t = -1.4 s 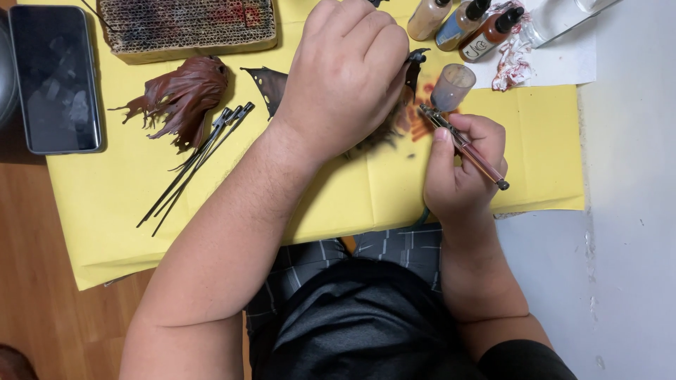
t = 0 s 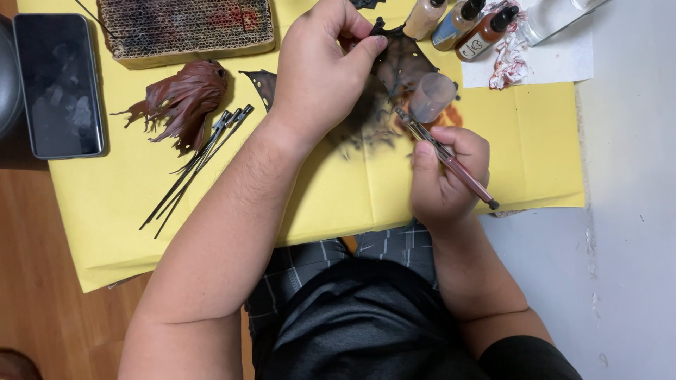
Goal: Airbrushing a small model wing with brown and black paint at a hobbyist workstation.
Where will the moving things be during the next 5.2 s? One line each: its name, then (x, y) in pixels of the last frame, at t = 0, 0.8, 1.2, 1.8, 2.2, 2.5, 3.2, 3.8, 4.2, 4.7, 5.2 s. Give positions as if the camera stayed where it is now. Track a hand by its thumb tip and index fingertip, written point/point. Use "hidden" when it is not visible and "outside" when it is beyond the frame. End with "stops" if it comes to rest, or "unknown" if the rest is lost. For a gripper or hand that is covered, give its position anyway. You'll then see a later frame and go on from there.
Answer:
pink and silver airbrush with paint cup: (439, 152) (487, 144) (476, 144) (483, 144) (470, 135) (468, 136) (498, 137) (520, 143) (520, 143) (516, 143) (523, 139)
dark brown model bat wing: (401, 65) (390, 83) (393, 85) (390, 98) (391, 104) (392, 106) (405, 104) (432, 108) (413, 106) (398, 117) (395, 115)
left hand: (380, 40)/(364, 43) (375, 53)/(363, 49) (374, 52)/(363, 48) (379, 66)/(369, 62) (380, 72)/(371, 66) (382, 75)/(373, 69) (397, 73)/(390, 68) (416, 141)/(401, 155) (412, 136)/(391, 144) (359, 117)/(358, 109) (384, 106)/(380, 112)
right hand: (429, 146)/(439, 135) (478, 135)/(484, 126) (463, 138)/(475, 129) (469, 136)/(481, 122) (456, 129)/(467, 119) (454, 128)/(466, 117) (490, 131)/(504, 120) (511, 133)/(521, 124) (511, 130)/(522, 125) (507, 129)/(522, 122) (512, 125)/(527, 115)

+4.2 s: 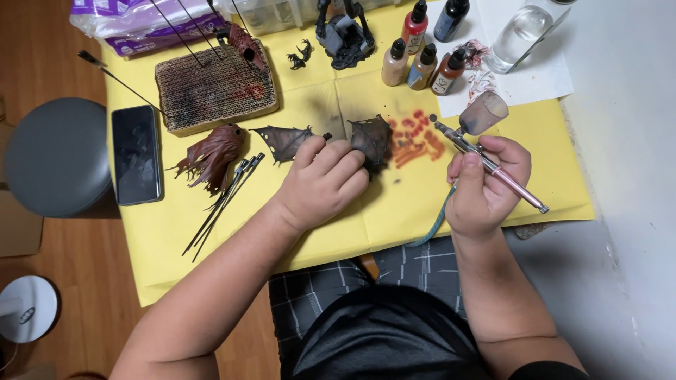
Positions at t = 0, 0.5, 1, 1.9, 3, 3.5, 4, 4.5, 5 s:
pink and silver airbrush with paint cup: (485, 163) (483, 162) (487, 159) (428, 179) (423, 183) (423, 191) (421, 195) (438, 194) (442, 190)
dark brown model bat wing: (371, 141) (369, 151) (373, 149) (355, 118) (356, 121) (358, 139) (362, 143) (365, 129) (376, 126)
left hand: (370, 165)/(359, 174) (335, 155)/(336, 148) (364, 143)/(363, 148) (349, 117)/(352, 120) (352, 116)/(350, 124) (358, 117)/(342, 136) (359, 122)/(347, 138) (362, 118)/(350, 138) (366, 124)/(357, 135)
right hand: (475, 152)/(483, 146) (472, 151)/(485, 143) (474, 147)/(486, 137) (416, 169)/(419, 162) (409, 178)/(417, 167) (411, 187)/(416, 172) (408, 191)/(417, 179) (426, 189)/(432, 179) (427, 187)/(434, 178)

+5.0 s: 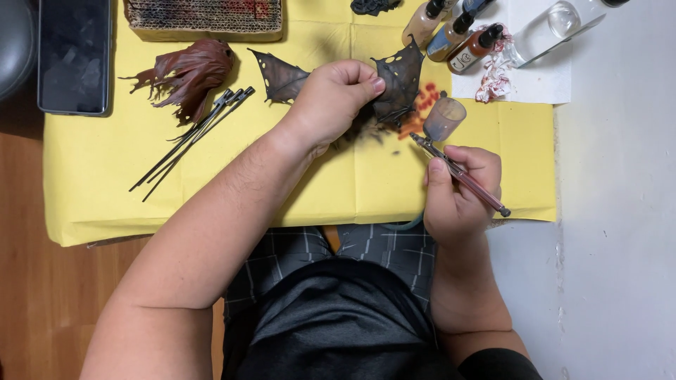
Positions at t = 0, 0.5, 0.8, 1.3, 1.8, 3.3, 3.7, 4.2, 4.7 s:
pink and silver airbrush with paint cup: (454, 169) (453, 168) (449, 169) (447, 169) (450, 170) (468, 166) (480, 161) (469, 160) (465, 160)
dark brown model bat wing: (397, 87) (397, 86) (397, 85) (397, 86) (391, 87) (403, 96) (404, 100) stops
left hand: (384, 82)/(373, 93) (382, 83)/(370, 93) (382, 83)/(372, 93) (382, 82)/(371, 93) (382, 78)/(375, 91) (383, 93)/(385, 95) (381, 96)/(386, 98) (384, 101)/(387, 104) (384, 100)/(387, 103)
right hand: (439, 163)/(450, 155) (437, 160)/(448, 154) (435, 162)/(446, 155) (432, 162)/(445, 155) (436, 162)/(445, 151) (457, 154)/(465, 142) (469, 148)/(477, 138) (459, 147)/(466, 141) (458, 147)/(466, 143)

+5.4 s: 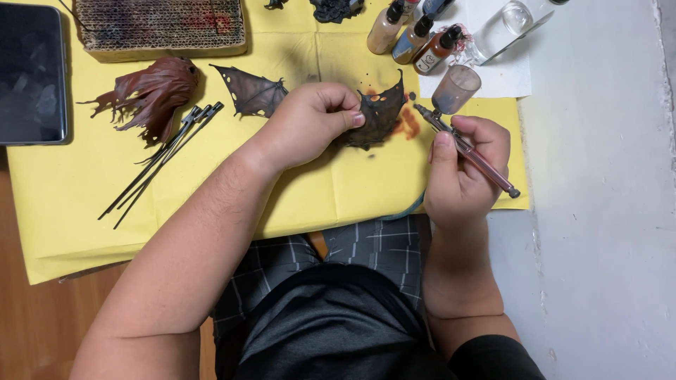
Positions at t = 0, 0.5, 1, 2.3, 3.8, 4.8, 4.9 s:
pink and silver airbrush with paint cup: (459, 146) (469, 145) (460, 142) (462, 144) (467, 143) (417, 148) (415, 146)
dark brown model bat wing: (379, 116) (372, 98) (363, 62) (340, 133) (340, 152) (339, 100) (340, 100)
left hand: (357, 115)/(360, 118) (354, 105)/(358, 103) (350, 90)/(344, 81) (341, 168)/(341, 152) (325, 160)/(332, 129) (334, 114)/(328, 72) (333, 113)/(327, 72)
right hand: (450, 131)/(458, 120) (461, 134)/(476, 124) (452, 133)/(461, 124) (454, 136)/(463, 128) (456, 134)/(467, 124) (406, 143)/(413, 127) (404, 141)/(410, 125)

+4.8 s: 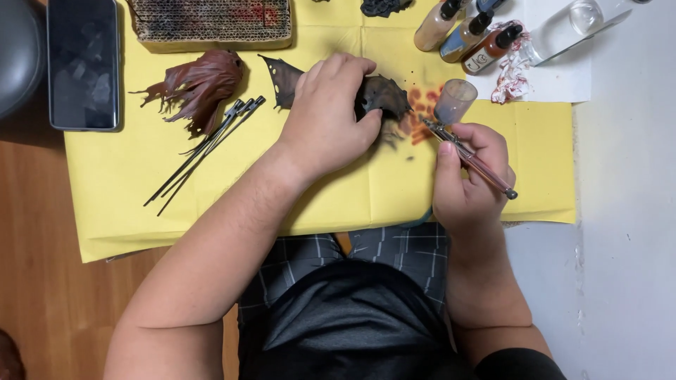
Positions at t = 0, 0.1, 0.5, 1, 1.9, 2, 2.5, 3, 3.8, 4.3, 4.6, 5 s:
pink and silver airbrush with paint cup: (462, 152) (459, 150) (455, 149) (457, 149) (449, 160) (449, 161) (465, 162) (483, 158) (454, 163) (450, 156) (479, 161) (484, 159)
dark brown model bat wing: (381, 97) (383, 97) (381, 98) (382, 98) (383, 98) (384, 98) (385, 99) (391, 109) (387, 74) (386, 81) (390, 74) (384, 58)
left hand: (375, 111)/(372, 67) (374, 111)/(371, 67) (375, 112)/(370, 68) (373, 113)/(371, 70) (376, 117)/(375, 75) (377, 116)/(374, 74) (375, 118)/(375, 75) (380, 119)/(376, 82) (381, 69)/(377, 39) (383, 75)/(378, 44) (373, 72)/(381, 43) (359, 25)/(378, 14)
right hand: (450, 146)/(458, 130) (448, 144)/(456, 128) (442, 142)/(454, 131) (444, 141)/(457, 131) (435, 153)/(449, 142) (435, 153)/(448, 142) (451, 154)/(463, 140) (471, 147)/(484, 133) (441, 154)/(452, 137) (434, 148)/(450, 136) (465, 152)/(477, 142) (476, 151)/(487, 143)

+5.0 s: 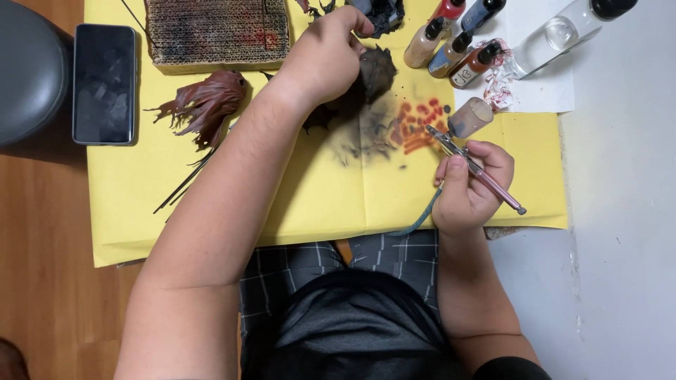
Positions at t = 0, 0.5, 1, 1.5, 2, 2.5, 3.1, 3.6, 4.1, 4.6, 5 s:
pink and silver airbrush with paint cup: (470, 165) (471, 167) (469, 168) (460, 174) (445, 176) (444, 175) (443, 174) (448, 174) (490, 194) (460, 198) (459, 197)
dark brown model bat wing: (320, 116) (317, 118) (314, 121) (358, 148) (361, 156) (360, 157) (361, 157) (361, 158) (373, 135) (380, 134) (381, 135)
left hand: (350, 45)/(367, 36) (305, 92)/(327, 79) (292, 102)/(298, 101) (341, 140)/(347, 137) (343, 150)/(350, 150) (342, 149)/(349, 149) (342, 149)/(349, 149) (341, 147)/(350, 146) (345, 119)/(343, 123) (353, 122)/(352, 140) (356, 124)/(354, 142)
right hand: (462, 157)/(472, 150) (461, 160)/(473, 152) (458, 161)/(469, 152) (447, 164)/(454, 151) (432, 166)/(436, 157) (431, 164)/(436, 158) (430, 163)/(435, 158) (437, 164)/(442, 155) (475, 179)/(482, 165) (444, 182)/(450, 176) (442, 182)/(448, 177)

